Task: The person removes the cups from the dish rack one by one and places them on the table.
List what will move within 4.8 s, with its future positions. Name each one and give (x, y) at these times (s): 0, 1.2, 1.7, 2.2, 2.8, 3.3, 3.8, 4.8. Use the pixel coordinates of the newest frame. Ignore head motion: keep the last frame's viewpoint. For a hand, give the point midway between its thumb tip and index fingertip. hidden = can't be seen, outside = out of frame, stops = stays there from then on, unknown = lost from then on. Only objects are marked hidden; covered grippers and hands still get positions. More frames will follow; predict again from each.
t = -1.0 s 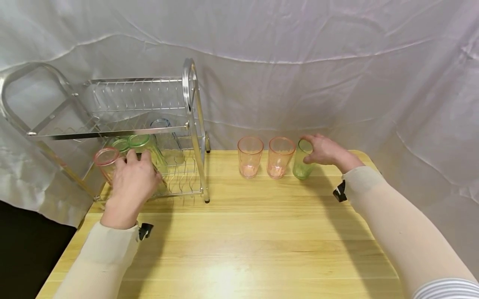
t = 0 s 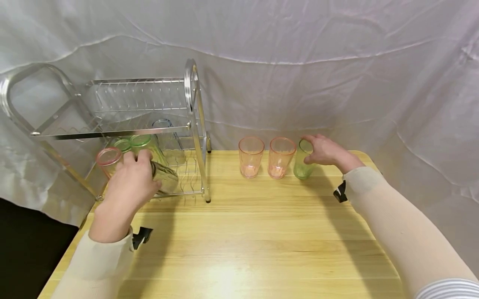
smoky gray cup: (163, 177) (208, 201) (236, 201) (243, 201) (245, 201) (248, 199) (267, 191) (329, 177)
left hand: (154, 169) (198, 196) (223, 201) (230, 201) (233, 201) (233, 199) (212, 196) (194, 197)
right hand: (305, 149) (305, 154) (277, 179) (260, 194) (261, 198) (266, 195) (283, 185) (331, 165)

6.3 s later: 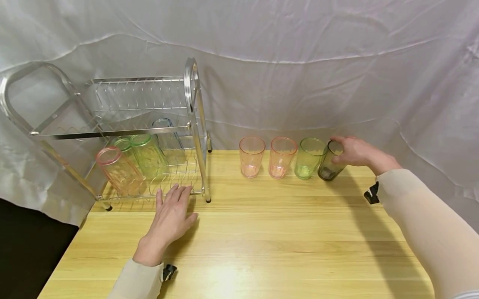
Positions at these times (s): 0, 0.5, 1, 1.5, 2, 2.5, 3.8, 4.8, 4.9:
pink translucent cup: (121, 171) (121, 171) (121, 171) (121, 171) (121, 171) (121, 171) (121, 171) (128, 180) (128, 180)
left hand: (195, 200) (195, 200) (195, 200) (195, 201) (195, 200) (195, 200) (180, 181) (129, 156) (129, 157)

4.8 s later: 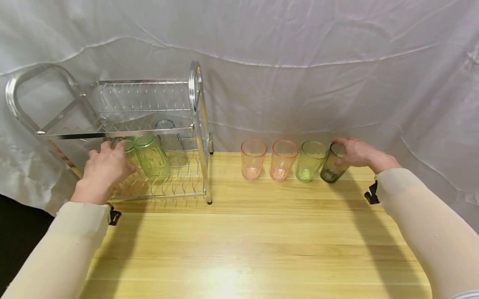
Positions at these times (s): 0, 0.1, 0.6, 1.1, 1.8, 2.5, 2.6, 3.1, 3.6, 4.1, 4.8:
pink translucent cup: (130, 180) (130, 180) (131, 179) (135, 174) (168, 195) (221, 196) (228, 195) (246, 198) (248, 199) (258, 198) (263, 186)
left hand: (132, 157) (132, 157) (130, 162) (131, 170) (163, 189) (211, 193) (218, 192) (234, 195) (237, 197) (222, 196) (197, 197)
right hand: (335, 152) (335, 152) (335, 151) (336, 145) (331, 143) (292, 172) (284, 175) (267, 191) (267, 196) (273, 192) (262, 176)

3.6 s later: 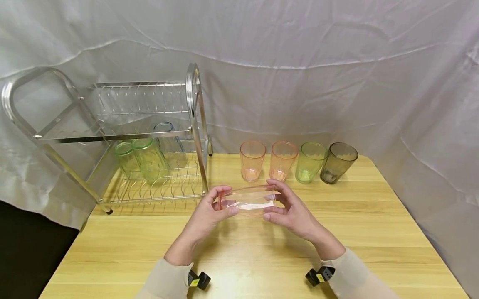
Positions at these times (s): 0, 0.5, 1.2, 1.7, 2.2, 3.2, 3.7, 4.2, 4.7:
pink translucent cup: (248, 201) (257, 200) (262, 188) (255, 187) stops
left hand: (237, 199) (221, 199) (196, 199) (196, 200) (196, 201) (183, 184) (158, 148) (158, 143) (151, 151)
right hand: (266, 199) (273, 194) (261, 178) (250, 175) stops

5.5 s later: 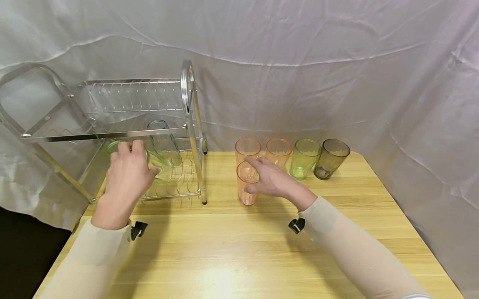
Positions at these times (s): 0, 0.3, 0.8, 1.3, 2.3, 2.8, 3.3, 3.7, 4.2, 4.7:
green translucent cup: (155, 166) (156, 170) (168, 189) (210, 199) (238, 212) (240, 213) (261, 215) (283, 203) (289, 186) (283, 182)
left hand: (152, 159) (151, 163) (162, 182) (198, 194) (226, 208) (229, 210) (204, 201) (178, 189) (190, 198) (190, 201)
right hand: (247, 172) (246, 172) (255, 170) (261, 179) (254, 208) (256, 210) (273, 208) (290, 193) (291, 176) (282, 174)

